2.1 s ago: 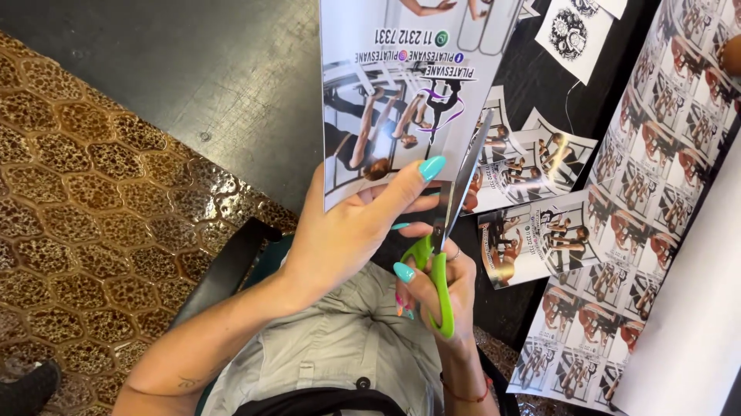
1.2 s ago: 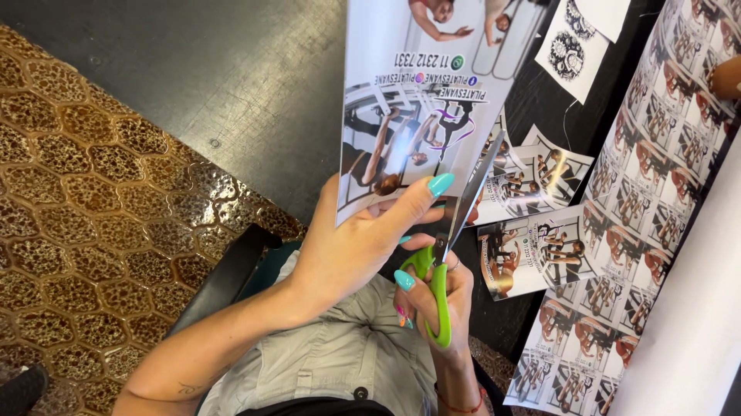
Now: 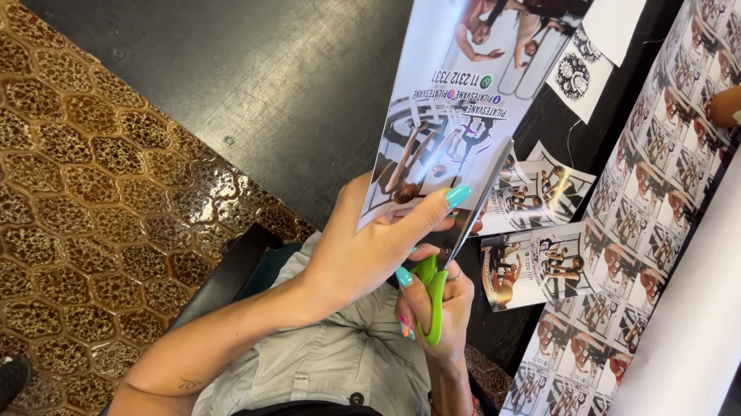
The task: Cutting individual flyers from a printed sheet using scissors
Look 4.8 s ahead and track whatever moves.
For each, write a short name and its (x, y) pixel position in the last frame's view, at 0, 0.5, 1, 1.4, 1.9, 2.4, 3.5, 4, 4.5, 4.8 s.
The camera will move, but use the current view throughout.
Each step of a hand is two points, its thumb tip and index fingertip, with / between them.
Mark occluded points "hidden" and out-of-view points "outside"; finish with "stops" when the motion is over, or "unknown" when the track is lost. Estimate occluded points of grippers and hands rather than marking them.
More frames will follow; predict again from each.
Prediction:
green-handled scissors: (445, 254) (447, 254) (482, 247) (476, 248) (473, 249) (466, 255) (507, 247) (506, 246) (496, 205) (446, 195)
glossy pilates flyer: (469, 102) (471, 100) (521, 134) (515, 130) (515, 129) (514, 132) (515, 164) (511, 164) (437, 73) (383, 40)
left hand: (445, 194)/(461, 179) (435, 174)/(419, 187) (439, 200)/(443, 205) (436, 199)/(443, 199) (437, 200)/(442, 200) (439, 203)/(446, 203) (450, 225)/(448, 232) (445, 222)/(437, 235) (413, 166)/(411, 188) (387, 128)/(390, 140)
right hand: (403, 272)/(410, 261) (404, 269)/(409, 250) (435, 265)/(438, 237) (431, 256)/(435, 246) (429, 254)/(435, 245) (425, 250)/(431, 261) (465, 251)/(459, 241) (466, 247)/(460, 242) (446, 211)/(449, 202) (379, 211)/(420, 186)

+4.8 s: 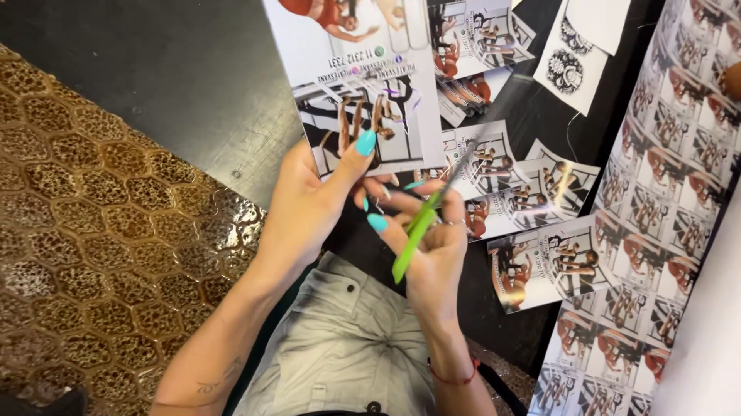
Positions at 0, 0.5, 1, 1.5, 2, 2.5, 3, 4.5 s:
green-handled scissors: (439, 199) (423, 138) (347, 123) (363, 67) (419, 50) (419, 50) (434, 70) (403, 187)
glossy pilates flyer: (359, 67) (254, 18) (171, 0) (125, 4) (133, 2) (183, 15) (299, 65) (303, 67)
left hand: (372, 144)/(378, 154) (281, 114)/(292, 109) (229, 97)/(244, 81) (176, 93)/(193, 97) (183, 93)/(190, 97) (207, 101)/(205, 123) (245, 131)/(236, 156) (342, 113)/(378, 101)
right hand: (377, 220)/(414, 193) (354, 175)/(401, 142) (285, 171)/(331, 136) (336, 116)/(353, 77) (350, 80)/(401, 74) (354, 86)/(392, 72) (392, 103)/(412, 68) (365, 226)/(367, 195)

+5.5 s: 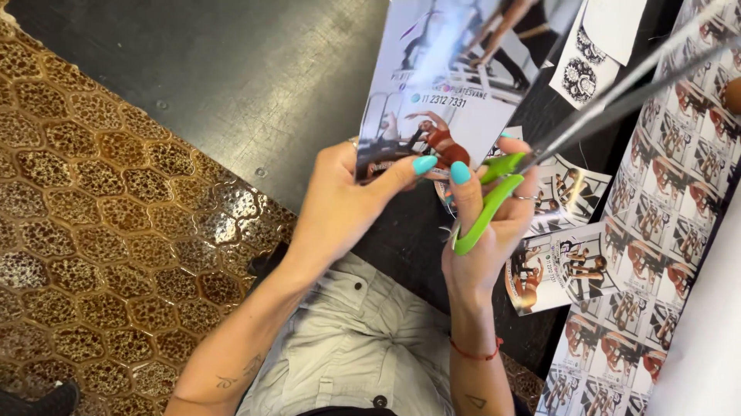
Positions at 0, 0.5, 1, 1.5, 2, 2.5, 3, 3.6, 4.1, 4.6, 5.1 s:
green-handled scissors: (528, 159) (486, 184) (418, 210) (415, 206) (415, 206) (416, 212) (416, 213) (415, 216) (427, 231) (446, 229) (447, 240)
glossy pilates flyer: (452, 79) (417, 54) (384, 59) (381, 59) (381, 59) (393, 55) (391, 56) (399, 54) (419, 74) (447, 121) (445, 121)
left hand: (427, 162)/(430, 152) (419, 149)/(416, 132) (402, 141)/(408, 135) (397, 137)/(406, 144) (396, 136)/(408, 143) (395, 140)/(407, 148) (398, 137)/(409, 150) (399, 143)/(407, 146) (357, 156)/(390, 86) (360, 196)/(413, 143) (362, 199)/(408, 142)
right hand: (458, 168)/(502, 149) (446, 198)/(453, 174) (382, 244)/(388, 206) (378, 236)/(383, 210) (378, 237)/(384, 214) (382, 242)/(386, 213) (379, 238)/(386, 218) (376, 238)/(385, 221) (389, 248)/(397, 239) (401, 246)/(415, 249) (403, 247)/(409, 243)

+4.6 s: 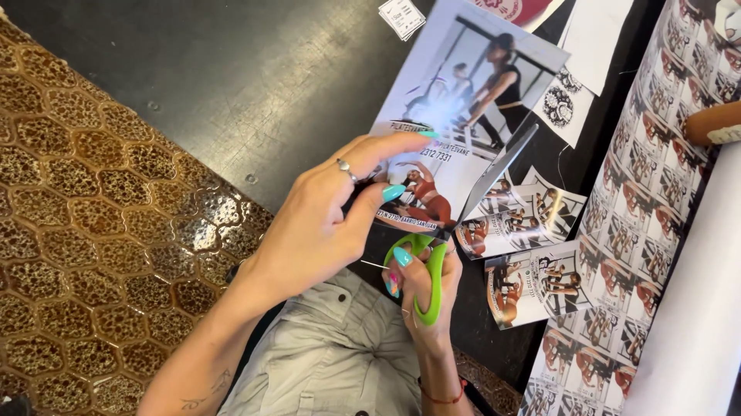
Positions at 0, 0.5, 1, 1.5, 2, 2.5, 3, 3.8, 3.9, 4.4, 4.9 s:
green-handled scissors: (445, 233) (444, 245) (438, 248) (434, 250) (432, 251) (469, 230) (481, 222) (478, 223) (476, 225) (437, 275) (431, 187)
glossy pilates flyer: (457, 125) (457, 125) (456, 122) (460, 124) (459, 126) (466, 137) (469, 145) (466, 144) (466, 144) (461, 138) (292, 71)
left hand: (369, 194)/(424, 145) (372, 197)/(420, 143) (365, 197)/(415, 140) (365, 198)/(421, 141) (364, 198)/(420, 144) (374, 206)/(435, 155) (376, 211)/(438, 160) (373, 211)/(439, 161) (374, 210)/(438, 164) (374, 206)/(435, 157) (287, 119)/(283, 64)
right hand: (400, 249)/(413, 253) (401, 250)/(407, 247) (401, 246)/(407, 250) (397, 240)/(394, 233) (398, 240)/(392, 227) (422, 252)/(454, 216) (451, 268)/(462, 215) (447, 265)/(460, 216) (445, 266)/(460, 217) (435, 227)/(441, 213) (451, 219)/(386, 197)

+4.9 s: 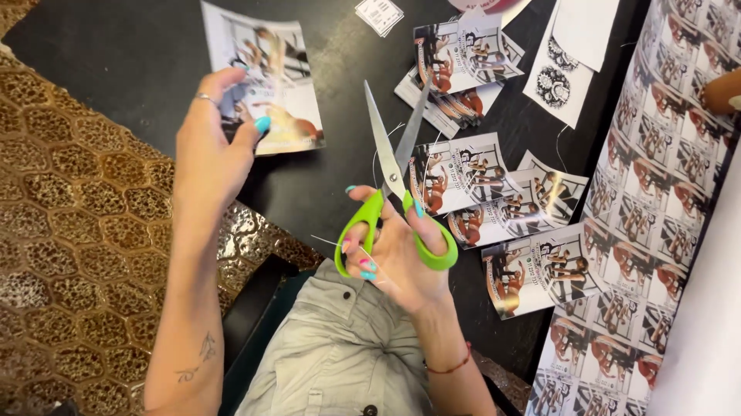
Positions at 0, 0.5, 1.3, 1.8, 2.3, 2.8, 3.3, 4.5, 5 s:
green-handled scissors: (395, 181) (494, 200) (640, 299) (594, 253) (588, 147) (571, 156) (637, 155) (579, 140) (631, 146)
glossy pilates flyer: (460, 173) (460, 173) (460, 173) (469, 154) (504, 111) (467, 105) (528, 101) (480, 125) (521, 128)
left hand: (255, 128)/(246, 75) (384, 230)/(362, 202) (404, 148)/(377, 135) (416, 141)/(408, 135) (358, 149)/(357, 130) (435, 161)/(430, 159) (364, 212)/(385, 140) (382, 132)/(377, 121) (343, 152)/(344, 154)
right hand: (415, 212)/(355, 195) (468, 239)/(446, 200) (606, 317)/(593, 273) (541, 257)/(558, 244) (517, 138)/(576, 140) (499, 143)/(535, 158) (558, 129)/(598, 150) (508, 140)/(548, 139) (548, 147)/(596, 151)

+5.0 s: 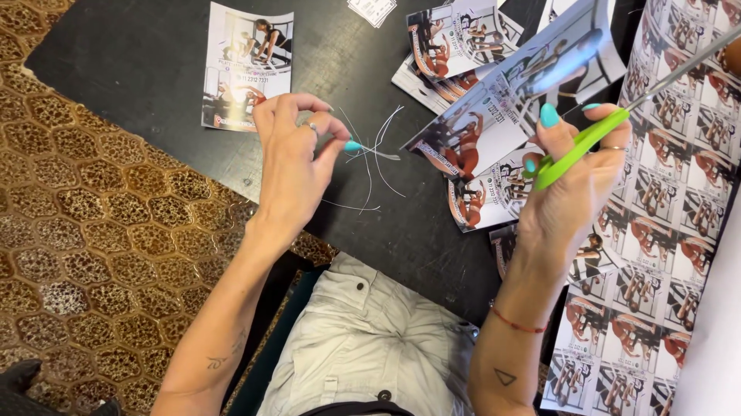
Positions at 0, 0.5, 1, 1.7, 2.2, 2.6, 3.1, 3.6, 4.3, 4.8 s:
green-handled scissors: (630, 107) (561, 106) (458, 192) (402, 223) (400, 220) (399, 218) (402, 224) (402, 227) (402, 227) (421, 227)
glossy pilates flyer: (513, 98) (442, 110) (346, 74) (360, 89) (359, 87) stops
left hand: (343, 140)/(343, 142) (378, 201)/(382, 137) (375, 153)/(364, 146) (368, 162)/(377, 165) (367, 161)/(375, 163) (366, 161)/(374, 169) (363, 163)/(370, 175) (362, 165)/(364, 175) (365, 167)/(358, 180) (338, 158)/(333, 116)
right hand: (544, 117)/(595, 117) (483, 126)/(531, 113) (425, 221)/(424, 180) (367, 257)/(375, 222) (366, 250)/(371, 220) (366, 250)/(373, 219) (371, 251)/(374, 227) (370, 248)/(373, 231) (370, 248)/(372, 233) (385, 245)/(389, 238)

